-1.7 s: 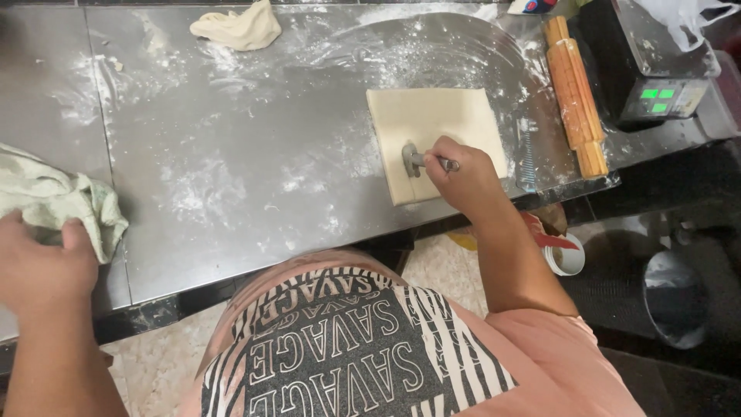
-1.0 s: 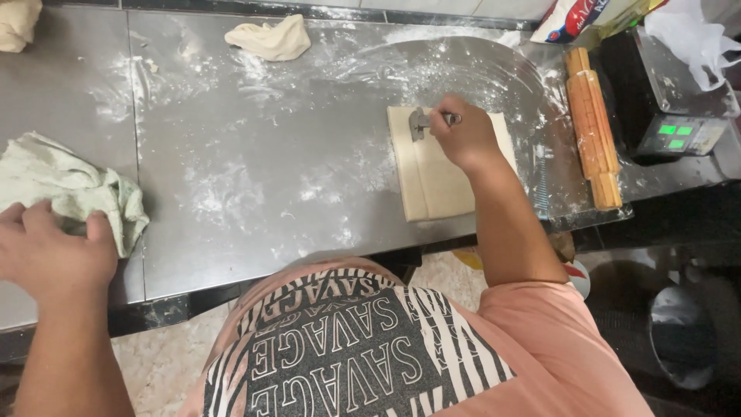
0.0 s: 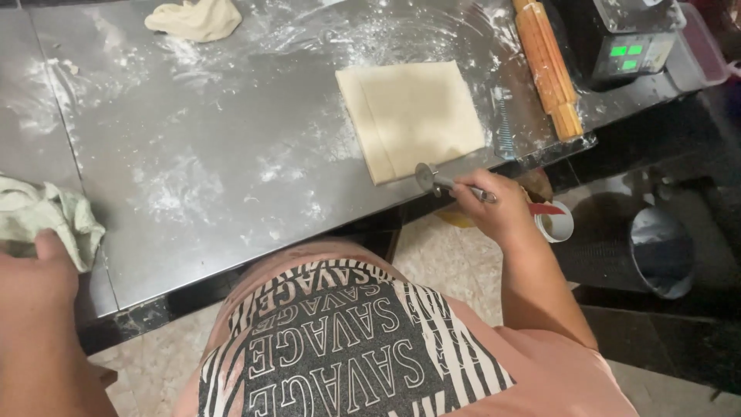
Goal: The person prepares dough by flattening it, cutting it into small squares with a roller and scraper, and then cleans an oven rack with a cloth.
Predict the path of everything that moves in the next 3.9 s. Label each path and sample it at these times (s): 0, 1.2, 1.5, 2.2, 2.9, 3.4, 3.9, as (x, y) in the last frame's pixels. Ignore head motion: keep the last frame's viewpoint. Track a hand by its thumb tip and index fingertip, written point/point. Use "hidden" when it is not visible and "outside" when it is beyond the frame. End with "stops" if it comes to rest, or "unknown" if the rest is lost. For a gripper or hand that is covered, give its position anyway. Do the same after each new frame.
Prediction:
metal wheel dough cutter: (449, 185) (421, 120) (407, 89) (427, 78) (466, 180) (455, 155) (436, 107)
left hand: (41, 231)/(13, 245) (41, 232)/(15, 236) (43, 231)/outside (46, 238)/outside (39, 230)/(40, 267) (36, 235)/(39, 273) (37, 234)/(32, 264)
right hand: (459, 189)/(456, 186) (429, 117)/(433, 126) (413, 84)/(418, 93) (440, 74)/(436, 88) (475, 184)/(475, 185) (464, 156)/(465, 164) (442, 104)/(442, 113)

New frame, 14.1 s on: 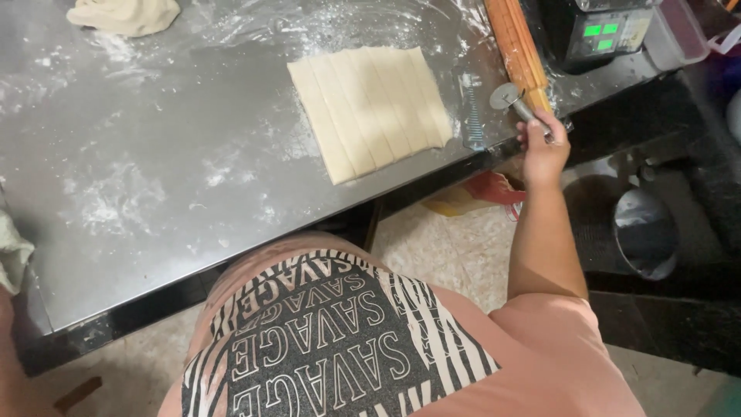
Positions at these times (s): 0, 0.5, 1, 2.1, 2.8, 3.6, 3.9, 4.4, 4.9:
metal wheel dough cutter: (520, 109) (497, 93) (502, 99) stops
gray ridged dough scraper: (471, 112) (471, 112) (469, 113) (466, 130) (373, 153) (365, 148) (361, 148) (362, 146) (374, 142)
right hand: (532, 122)/(535, 112) (486, 120)/(496, 115) (467, 150)/(486, 141) (488, 165)/(493, 163) (418, 136)/(417, 133) (408, 131)/(411, 132) (406, 131)/(409, 132) (400, 133)/(405, 132) (416, 123)/(420, 125)

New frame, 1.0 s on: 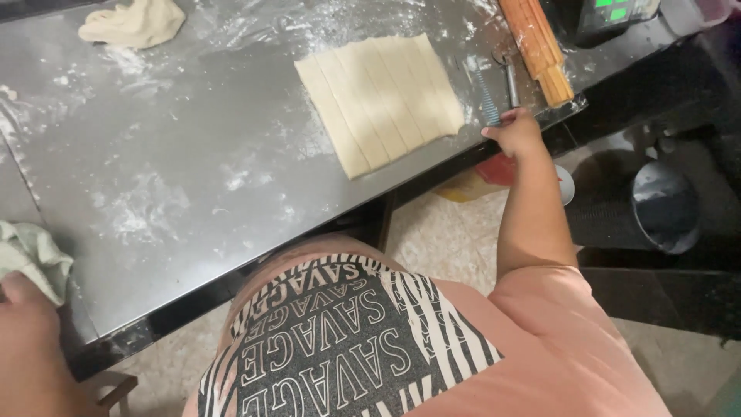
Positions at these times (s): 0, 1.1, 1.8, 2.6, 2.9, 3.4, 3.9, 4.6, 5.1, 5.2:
gray ridged dough scraper: (485, 93) (483, 110) (391, 141) (382, 136) (377, 136) (378, 135) (391, 129) (437, 109) stops
left hand: (13, 272)/(38, 309) (42, 271)/(31, 292) (347, 168)/(343, 158) (333, 158)/(337, 155) (333, 161)/(333, 161) (336, 159)/(334, 163) (345, 153)/(342, 158) (398, 130)/(400, 131) (403, 125)/(403, 126) (402, 125)/(404, 127)
right hand: (484, 131)/(504, 120) (507, 145)/(513, 142) (435, 120)/(434, 117) (425, 116)/(427, 116) (422, 116)/(425, 117) (416, 118)/(421, 117) (432, 106)/(437, 109) (480, 87)/(480, 89) (467, 94)/(471, 92) (465, 95)/(470, 91)

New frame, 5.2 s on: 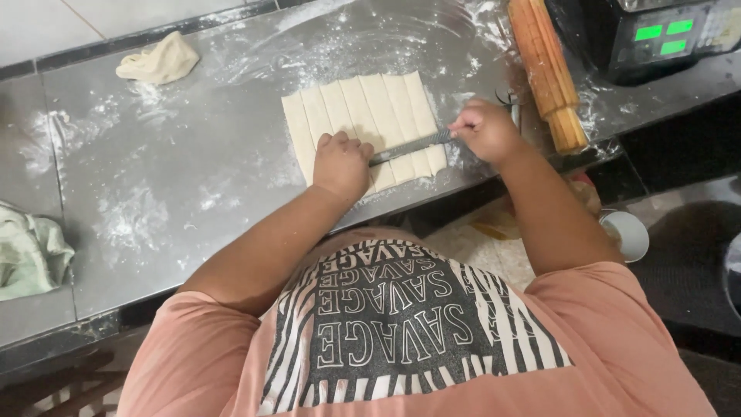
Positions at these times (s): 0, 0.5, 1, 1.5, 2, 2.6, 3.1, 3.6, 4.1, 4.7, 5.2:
gray ridged dough scraper: (408, 147) (403, 132) (340, 147) (339, 146) (340, 148) (365, 136) (396, 128) (397, 129) (337, 118) (329, 125) (333, 122)
left hand: (361, 160)/(365, 162) (351, 154)/(353, 151) (284, 164)/(285, 165) (288, 162)/(289, 168) (292, 161)/(292, 169) (315, 153)/(318, 159) (351, 138)/(354, 145) (352, 143)/(353, 146) (282, 134)/(284, 136) (277, 143)/(279, 152) (284, 141)/(283, 148)
right hand: (448, 132)/(454, 129) (452, 121)/(455, 117) (387, 131)/(389, 128) (385, 130)/(389, 128) (383, 132)/(387, 130) (409, 116)/(411, 115) (445, 115)/(446, 108) (442, 116)/(443, 112) (387, 100)/(387, 93) (373, 106)/(374, 102) (376, 104)/(375, 103)

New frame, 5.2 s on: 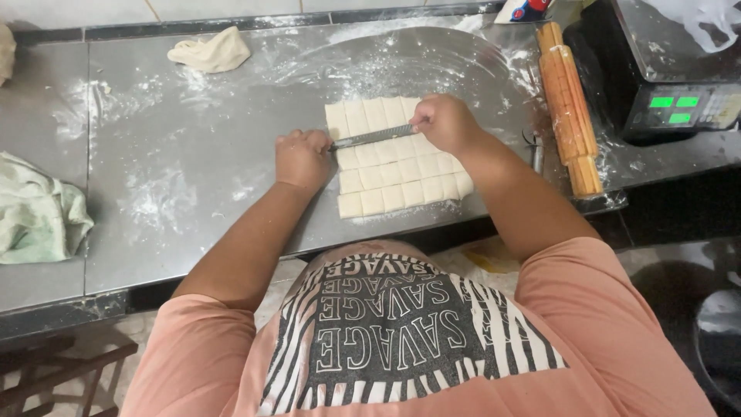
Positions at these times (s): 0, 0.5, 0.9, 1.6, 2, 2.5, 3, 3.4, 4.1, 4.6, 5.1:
gray ridged dough scraper: (374, 137) (373, 136) (409, 128) (429, 125) (432, 114) (369, 113) (366, 115) (369, 114) (380, 110) (383, 118) (407, 106)
left hand: (324, 147)/(323, 153) (319, 146)/(322, 149) (343, 146)/(351, 146) (378, 129)/(382, 133) (381, 121)/(380, 121) (314, 118)/(316, 118) (313, 126)/(314, 130) (316, 122)/(318, 127) (329, 118)/(331, 124) (336, 120)/(336, 126) (350, 115)/(354, 125)
right hand: (416, 126)/(416, 125) (416, 128)/(415, 124) (451, 114)/(450, 116) (470, 124)/(472, 122) (479, 108)/(481, 103) (414, 104)/(412, 101) (412, 104)/(409, 103) (412, 105)/(410, 103) (424, 100)/(423, 98) (427, 111)/(425, 108) (449, 93)/(446, 94)

